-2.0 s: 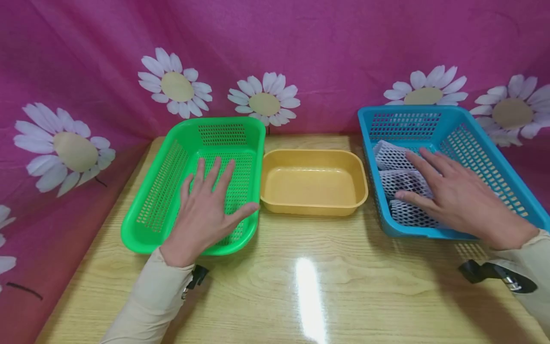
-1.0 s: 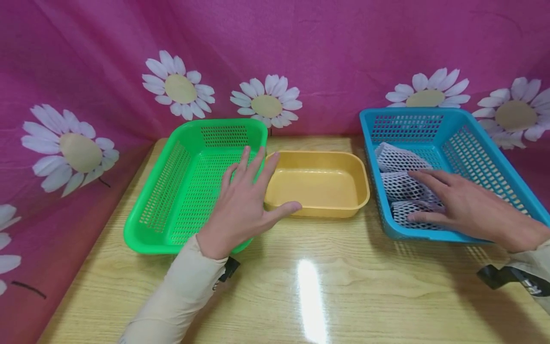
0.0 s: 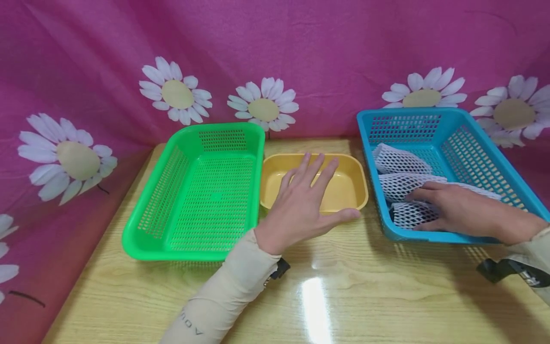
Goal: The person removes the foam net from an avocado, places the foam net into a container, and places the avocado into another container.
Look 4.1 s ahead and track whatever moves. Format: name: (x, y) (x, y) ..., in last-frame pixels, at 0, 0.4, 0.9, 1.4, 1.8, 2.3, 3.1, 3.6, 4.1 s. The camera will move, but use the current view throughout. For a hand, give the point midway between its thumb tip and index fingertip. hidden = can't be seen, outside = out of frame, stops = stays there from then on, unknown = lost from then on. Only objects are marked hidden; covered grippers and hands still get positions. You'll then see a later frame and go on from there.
dark green avocado: (412, 215) (412, 215) (412, 215) (411, 214) (412, 211) (417, 203) (407, 182) (389, 179) (346, 204)
white foam net sleeve: (416, 215) (416, 215) (416, 215) (415, 214) (416, 211) (422, 204) (413, 184) (395, 181) (353, 205)
left hand: (346, 187) (365, 190) (381, 195) (391, 195) unknown
right hand: (405, 215) (403, 214) (397, 214) (396, 213) (400, 210) (407, 203) (397, 184) (379, 181) (340, 204)

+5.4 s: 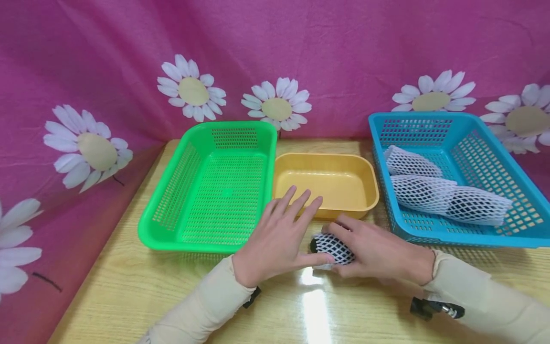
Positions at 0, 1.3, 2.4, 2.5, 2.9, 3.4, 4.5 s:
left hand: (327, 226) (328, 227) (328, 240) (327, 241) (322, 247) (315, 246) (317, 245)
right hand: (328, 248) (341, 240) (334, 244) (333, 245) (330, 251) stops

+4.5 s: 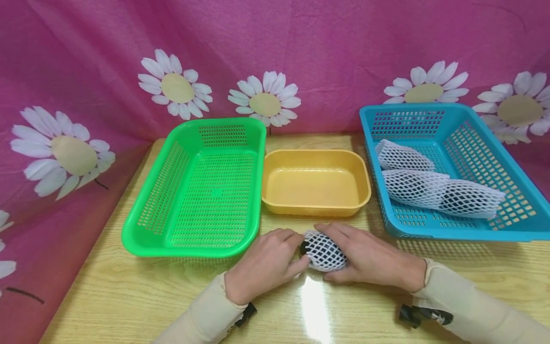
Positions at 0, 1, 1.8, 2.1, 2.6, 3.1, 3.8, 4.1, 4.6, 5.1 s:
dark green avocado: (322, 251) (322, 251) (319, 250) (318, 248) (312, 247) stops
white foam net sleeve: (327, 252) (330, 253) (328, 251) (328, 250) (328, 249) (334, 246) (346, 237) (346, 230) (337, 209) (331, 185)
left hand: (309, 245) (325, 249) (322, 245) (321, 244) (317, 245) (314, 244) stops
right hand: (321, 248) (323, 241) (322, 242) (324, 239) (338, 235) (346, 235) (357, 226) (355, 219) (348, 204) (343, 184)

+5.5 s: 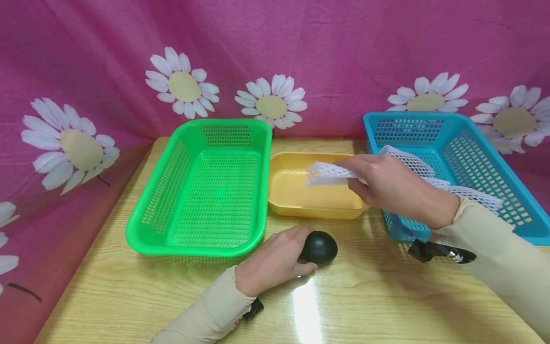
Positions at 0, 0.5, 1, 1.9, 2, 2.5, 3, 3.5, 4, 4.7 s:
white foam net sleeve: (333, 174) (325, 169) (317, 164) (313, 165) (313, 165) (314, 169) (315, 175) (316, 183) (323, 187) (323, 187)
right hand: (342, 175) (334, 169) (328, 166) (323, 167) (323, 167) (324, 172) (327, 182) (325, 191) (322, 185) (320, 183)

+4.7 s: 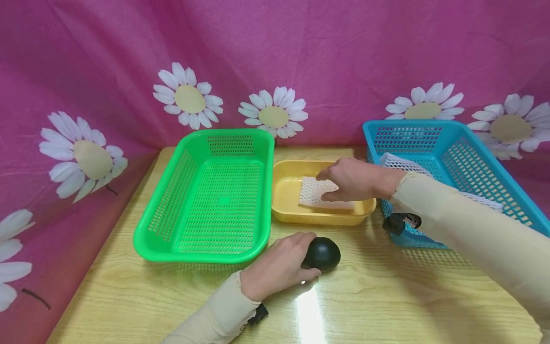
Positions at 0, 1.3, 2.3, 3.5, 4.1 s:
dark green avocado: (321, 253) (322, 253) (321, 254) (324, 245) (317, 234)
left hand: (319, 251) (321, 252) (323, 252) (325, 243) (316, 232)
right hand: (321, 189) (326, 210) (324, 231) (322, 220) (317, 215)

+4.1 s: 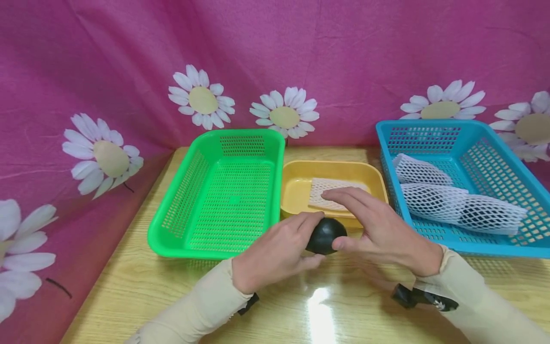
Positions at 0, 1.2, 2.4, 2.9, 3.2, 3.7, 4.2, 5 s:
dark green avocado: (326, 235) (284, 207) (234, 214) (225, 220) (224, 222) (225, 227) (225, 240) (225, 240)
left hand: (325, 233) (286, 208) (239, 214) (231, 220) (228, 221) (226, 215) (233, 207) (253, 183)
right hand: (326, 217) (299, 193) (252, 203) unknown

